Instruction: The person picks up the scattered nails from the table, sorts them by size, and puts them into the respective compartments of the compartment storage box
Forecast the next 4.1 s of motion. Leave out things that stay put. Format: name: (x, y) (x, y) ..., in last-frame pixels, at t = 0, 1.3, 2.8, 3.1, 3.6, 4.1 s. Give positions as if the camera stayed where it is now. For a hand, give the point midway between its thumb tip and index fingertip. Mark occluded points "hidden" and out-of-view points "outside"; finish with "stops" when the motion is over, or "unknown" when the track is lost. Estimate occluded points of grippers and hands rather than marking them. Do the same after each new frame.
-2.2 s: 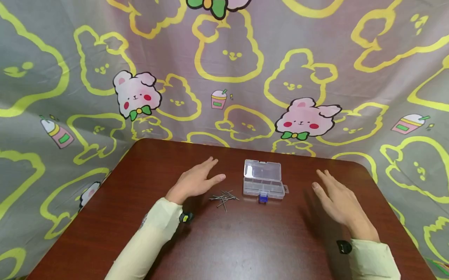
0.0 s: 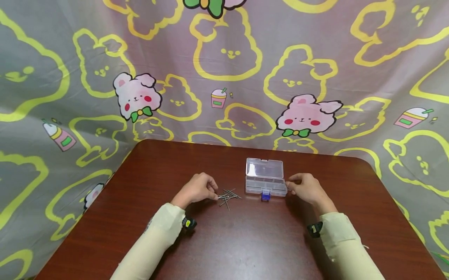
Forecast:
thin metal nail: (222, 197) (218, 195) (226, 186) (228, 186) (231, 185) (235, 186)
left hand: (217, 195) (212, 199) (220, 189) (221, 189) (225, 188) (230, 188)

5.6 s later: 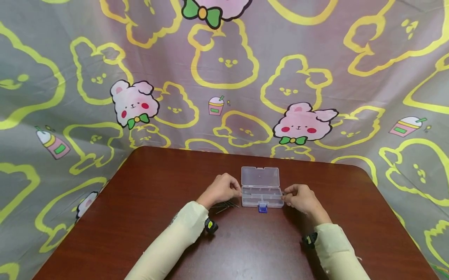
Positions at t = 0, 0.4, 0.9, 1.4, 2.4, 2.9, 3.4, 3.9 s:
left hand: (241, 195) (242, 197) (246, 199) (248, 200) (242, 198) (232, 199) (228, 205) (228, 209)

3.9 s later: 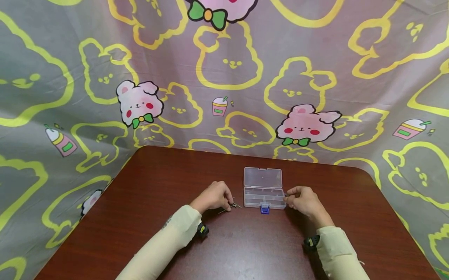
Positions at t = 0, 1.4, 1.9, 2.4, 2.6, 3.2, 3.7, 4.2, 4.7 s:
thin metal nail: hidden (228, 200) (232, 199) (235, 198) (239, 199) (245, 197) (248, 196) (252, 197) (254, 199)
left hand: (231, 209) (232, 195) (234, 193) (236, 192) (238, 192) (242, 192) (245, 192) (247, 195) (250, 198)

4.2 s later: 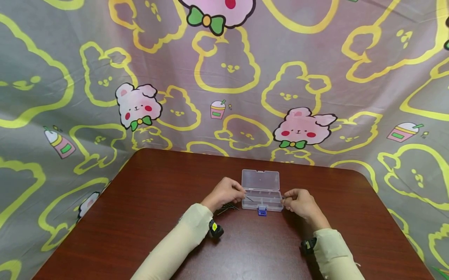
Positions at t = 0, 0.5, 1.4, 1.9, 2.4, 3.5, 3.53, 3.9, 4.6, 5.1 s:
left hand: (245, 197) (248, 199) (249, 201) (246, 198) (237, 197) (227, 202) stops

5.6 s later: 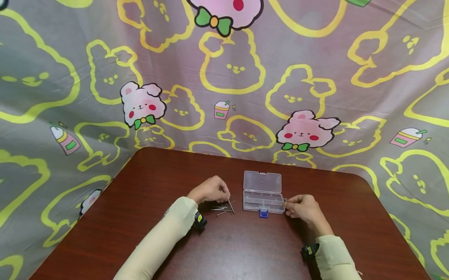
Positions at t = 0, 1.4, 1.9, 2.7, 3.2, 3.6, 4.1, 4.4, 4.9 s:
thin metal nail: (231, 206) (239, 194) (243, 192) (250, 191) (253, 191) (258, 194) hidden hidden hidden
left hand: (227, 199) (233, 188) (238, 187) (245, 189) (248, 192) (253, 193) (252, 192) (251, 192) (242, 192)

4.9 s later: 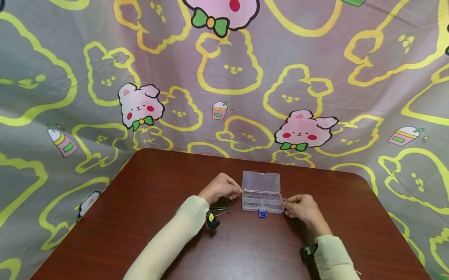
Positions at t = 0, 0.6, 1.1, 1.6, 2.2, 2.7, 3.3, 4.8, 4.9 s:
thin metal nail: (228, 208) (228, 208) (228, 208) (229, 208) (231, 206) (231, 201) (233, 196) (239, 190) (240, 189)
left hand: (241, 193) (228, 198) (226, 203) (224, 204) (222, 204) (224, 200) (227, 195) (232, 190) (233, 189)

